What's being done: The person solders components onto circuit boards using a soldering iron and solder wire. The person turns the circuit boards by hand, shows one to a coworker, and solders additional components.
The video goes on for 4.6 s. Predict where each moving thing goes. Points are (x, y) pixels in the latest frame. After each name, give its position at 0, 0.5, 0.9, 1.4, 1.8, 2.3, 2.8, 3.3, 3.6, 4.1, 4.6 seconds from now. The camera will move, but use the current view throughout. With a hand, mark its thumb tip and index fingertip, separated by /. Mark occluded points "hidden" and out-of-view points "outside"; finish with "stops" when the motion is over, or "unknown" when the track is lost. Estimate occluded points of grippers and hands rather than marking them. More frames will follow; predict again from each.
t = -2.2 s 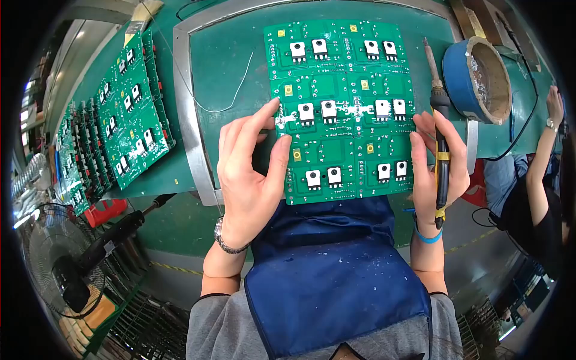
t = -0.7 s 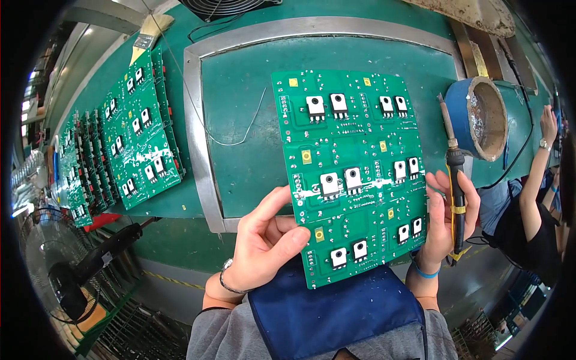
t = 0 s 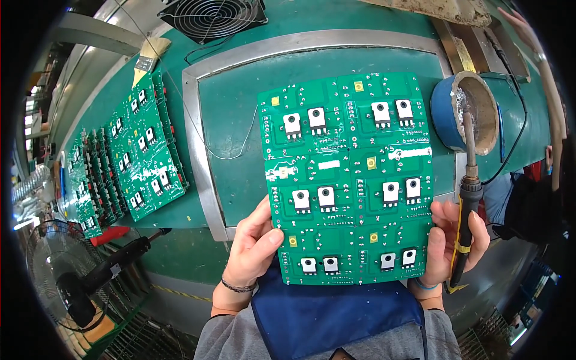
green circuit board panel: (351, 178) (350, 173) (349, 175) (351, 172) (349, 164) (343, 169) (341, 170) (342, 163) (340, 152) (342, 146) (342, 147)
black and yellow soldering iron: (470, 196) (472, 193) (443, 169) (435, 167) (434, 163) (445, 166) (453, 167) (452, 163) (448, 149) (449, 143) (449, 143)
left hand: (280, 234)/(288, 190) (282, 239)/(288, 191) (297, 258)/(282, 194) (317, 265)/(300, 198) (313, 249)/(293, 182) (277, 221)/(281, 170) (267, 212)/(283, 170) (272, 203)/(285, 166) (271, 185)/(287, 152) (272, 175)/(291, 147) (268, 174)/(288, 146)
right hand: (427, 235)/(470, 213) (429, 229)/(472, 213) (416, 197)/(446, 171) (409, 192)/(436, 168) (410, 187)/(436, 160) (425, 193)/(451, 166) (436, 197)/(458, 166) (432, 194)/(456, 164) (428, 176)/(453, 148) (432, 169)/(453, 140) (436, 169)/(455, 139)

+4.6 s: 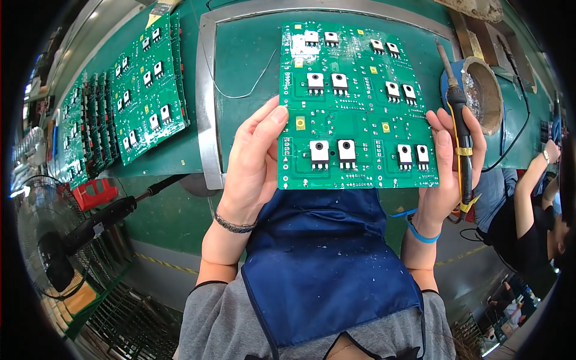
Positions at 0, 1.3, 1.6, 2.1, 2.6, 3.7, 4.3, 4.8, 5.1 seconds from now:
black and yellow soldering iron: (458, 112) (452, 115) (452, 115) (454, 114) (460, 110) (460, 148) (403, 211) (389, 202) (385, 203)
thin solder wire: (220, 93) (220, 93) (220, 93) (220, 93) (220, 93) (220, 93) (217, 140) (237, 141) (242, 142)
left hand: (280, 109)/(302, 90) (301, 152)/(302, 97) (269, 125)/(291, 93) (252, 108)/(290, 94) (262, 107)/(295, 85) (263, 80)/(257, 62) (284, 172)/(295, 154) (300, 168)/(317, 154) (302, 165)/(320, 153)
right hand: (445, 133)/(463, 111) (431, 135)/(456, 110) (430, 138)/(456, 109) (437, 137)/(460, 109) (444, 132)/(466, 106) (470, 169)/(476, 140) (399, 236)/(412, 216) (386, 224)/(392, 204) (388, 223)/(384, 208)

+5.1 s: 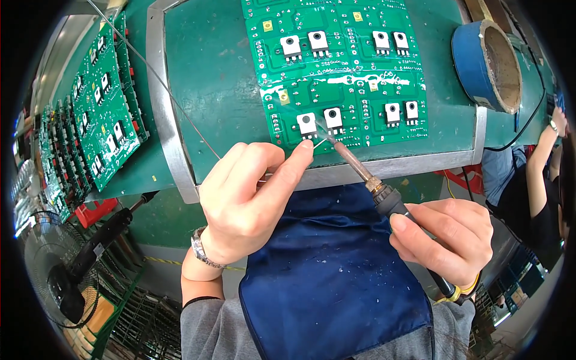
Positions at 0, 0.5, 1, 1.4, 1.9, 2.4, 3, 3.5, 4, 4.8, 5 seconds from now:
green circuit board panel: (340, 61) (340, 61) (340, 61) (340, 61) (341, 57) (325, 56) (319, 64) stops
black and yellow soldering iron: (396, 209) (405, 214) (521, 150) (474, 121) (456, 95) (476, 112) (446, 215) (440, 211) (436, 207) (513, 137) (483, 124)
thin solder wire: (209, 148) (201, 150) (150, 137) (167, 128) stops
left hand: (288, 165)/(308, 149) (286, 169)/(299, 151) (214, 137)/(213, 121) (250, 110)/(231, 69) (226, 90)/(229, 58) (218, 87)/(223, 55) (225, 97)/(224, 63) (221, 97)/(223, 64) (226, 95)/(225, 62) (223, 95)/(224, 62) (219, 93)/(220, 60)
right hand: (400, 231)/(396, 219) (407, 239)/(412, 233) (526, 160)/(527, 144) (453, 134)/(469, 107) (427, 119)/(456, 83) (462, 141)/(479, 109) (442, 249)/(460, 227) (437, 239)/(448, 225) (437, 237)/(442, 225) (517, 158)/(518, 136) (470, 144)/(479, 117)

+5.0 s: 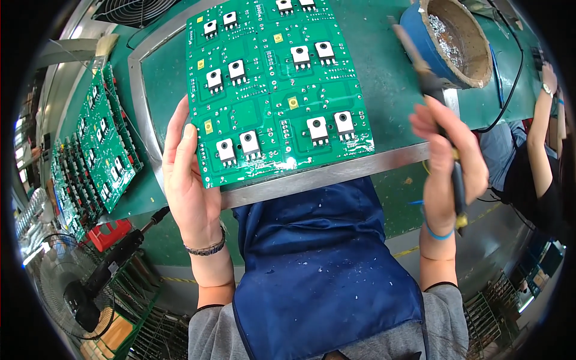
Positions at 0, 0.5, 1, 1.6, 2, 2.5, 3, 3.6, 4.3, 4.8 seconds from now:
green circuit board panel: (271, 83) (275, 82) (286, 82) (284, 81) (278, 78) (274, 79) (284, 79) (281, 92) (283, 105) (290, 113)
black and yellow soldering iron: (438, 106) (399, 93) (397, 101) (403, 99) (412, 98) (422, 89) (422, 75) (434, 93) (440, 113) (446, 123)
left hand: (186, 128)/(188, 98) (192, 127)/(193, 98) (207, 133)/(203, 102) (204, 136)/(205, 103) (180, 133)/(190, 100) (175, 130)/(186, 97) (175, 135)/(186, 97) (191, 158)/(187, 116) (193, 171)/(193, 128) (198, 166)/(201, 127)
right hand: (426, 131)/(432, 99) (355, 142)/(393, 79) (355, 140)/(394, 81) (364, 145)/(405, 79) (373, 158)/(417, 77) (401, 126)/(422, 68) (413, 100)/(424, 56) (411, 138)/(439, 84) (410, 171)/(447, 112) (414, 202)/(454, 118)

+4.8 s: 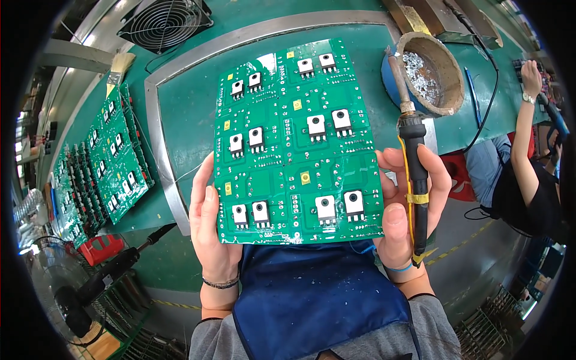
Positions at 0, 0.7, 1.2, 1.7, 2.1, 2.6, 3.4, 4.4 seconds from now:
green circuit board panel: (290, 146) (279, 147) (280, 149) (279, 153) (278, 154) (291, 152) (287, 192) (295, 195)
black and yellow soldering iron: (413, 148) (403, 146) (394, 141) (388, 142) (395, 146) (402, 152) (407, 153) (407, 158)
left hand: (210, 187)/(213, 154) (199, 212)/(190, 169) (211, 254)/(181, 195) (246, 285)/(188, 206) (275, 290)/(201, 229) (239, 240)/(209, 188) (208, 207)/(224, 181) (209, 203)/(229, 181)
right hand: (389, 212)/(422, 144) (379, 191)/(410, 139) (369, 176)/(395, 133) (367, 172)/(388, 133) unknown

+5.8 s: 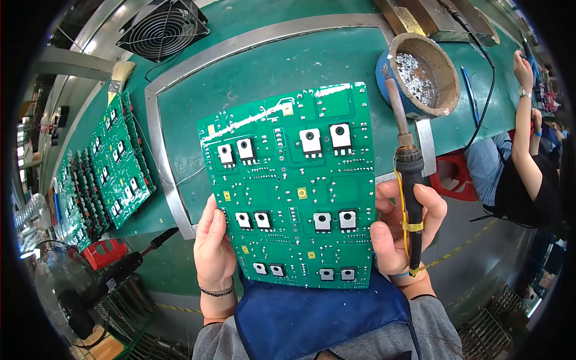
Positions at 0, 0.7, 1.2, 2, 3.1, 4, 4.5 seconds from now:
green circuit board panel: (288, 193) (291, 203) (282, 180) (281, 172) (281, 170) (278, 174) (279, 152)
black and yellow soldering iron: (409, 175) (397, 160) (378, 153) (367, 150) hidden (368, 145) (373, 122)
left hand: (215, 212)/(224, 184) (207, 227)/(220, 194) (228, 201)/(223, 177) (276, 175)/(296, 146) (274, 164)/(281, 146) (221, 190)/(219, 193) (221, 175)/(210, 166)
right hand: (368, 228)/(414, 185) (376, 205)/(402, 157) (355, 185)/(376, 148) (339, 183)/(361, 148) unknown

